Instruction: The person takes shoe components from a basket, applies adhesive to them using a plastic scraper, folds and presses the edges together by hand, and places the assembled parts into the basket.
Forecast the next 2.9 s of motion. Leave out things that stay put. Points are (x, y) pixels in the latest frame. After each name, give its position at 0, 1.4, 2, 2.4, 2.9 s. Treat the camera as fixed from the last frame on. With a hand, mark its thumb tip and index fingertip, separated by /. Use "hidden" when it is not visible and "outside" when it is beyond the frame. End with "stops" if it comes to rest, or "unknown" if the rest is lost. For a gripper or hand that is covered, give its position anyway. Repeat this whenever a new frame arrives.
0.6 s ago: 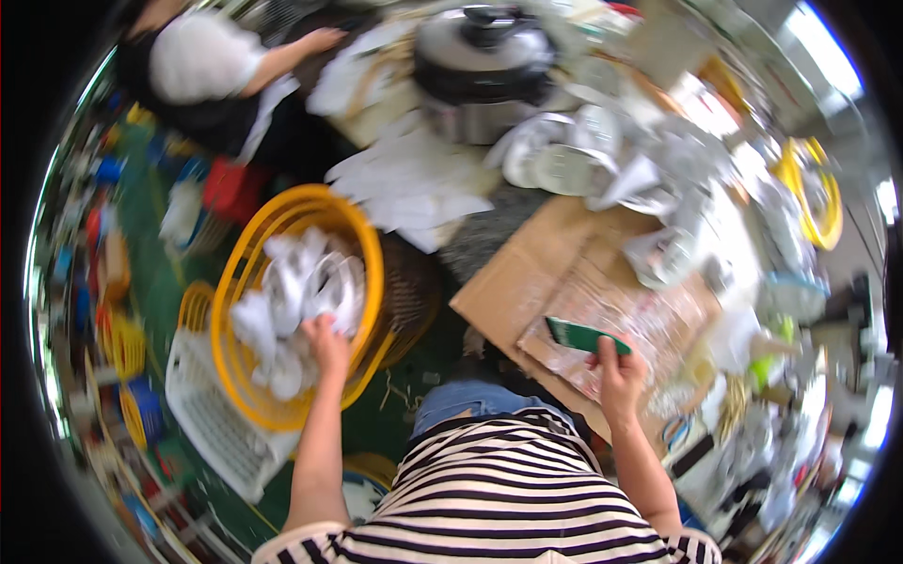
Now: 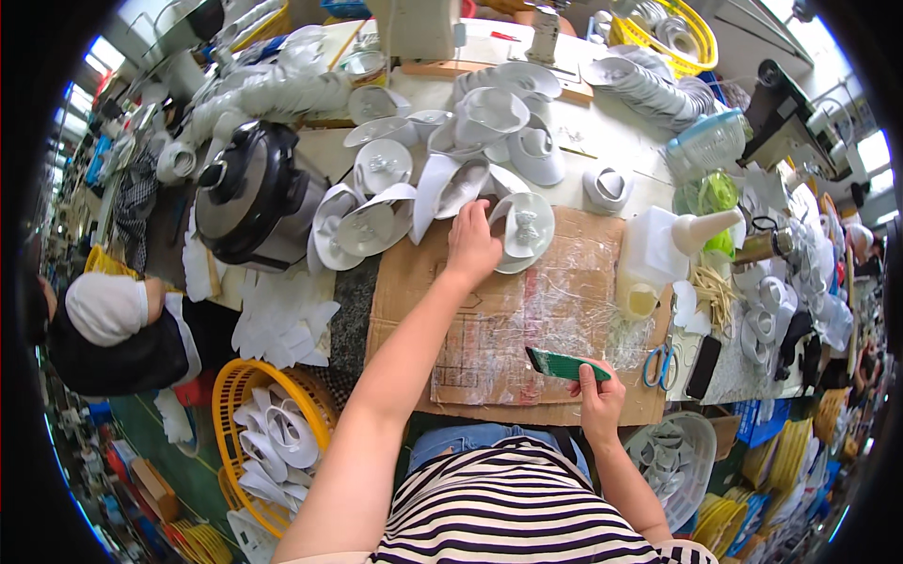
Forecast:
green plastic scraper: (566, 367) (478, 355) hidden hidden hidden
stack of white shoe uppers: (523, 230) (417, 330) (450, 280) (432, 297) (432, 297)
white shoe upper: hidden (381, 378) (308, 376) (439, 403) (469, 393)
left hand: (490, 235)/(492, 212) (375, 322)/(385, 318) (293, 372)/(310, 350) (438, 368)/(458, 366) (456, 377)/(482, 370)
right hand: (584, 366)/(577, 364) (479, 356)/(476, 351) (496, 318)/(496, 318) (482, 383)/(470, 378) (522, 382)/(517, 377)

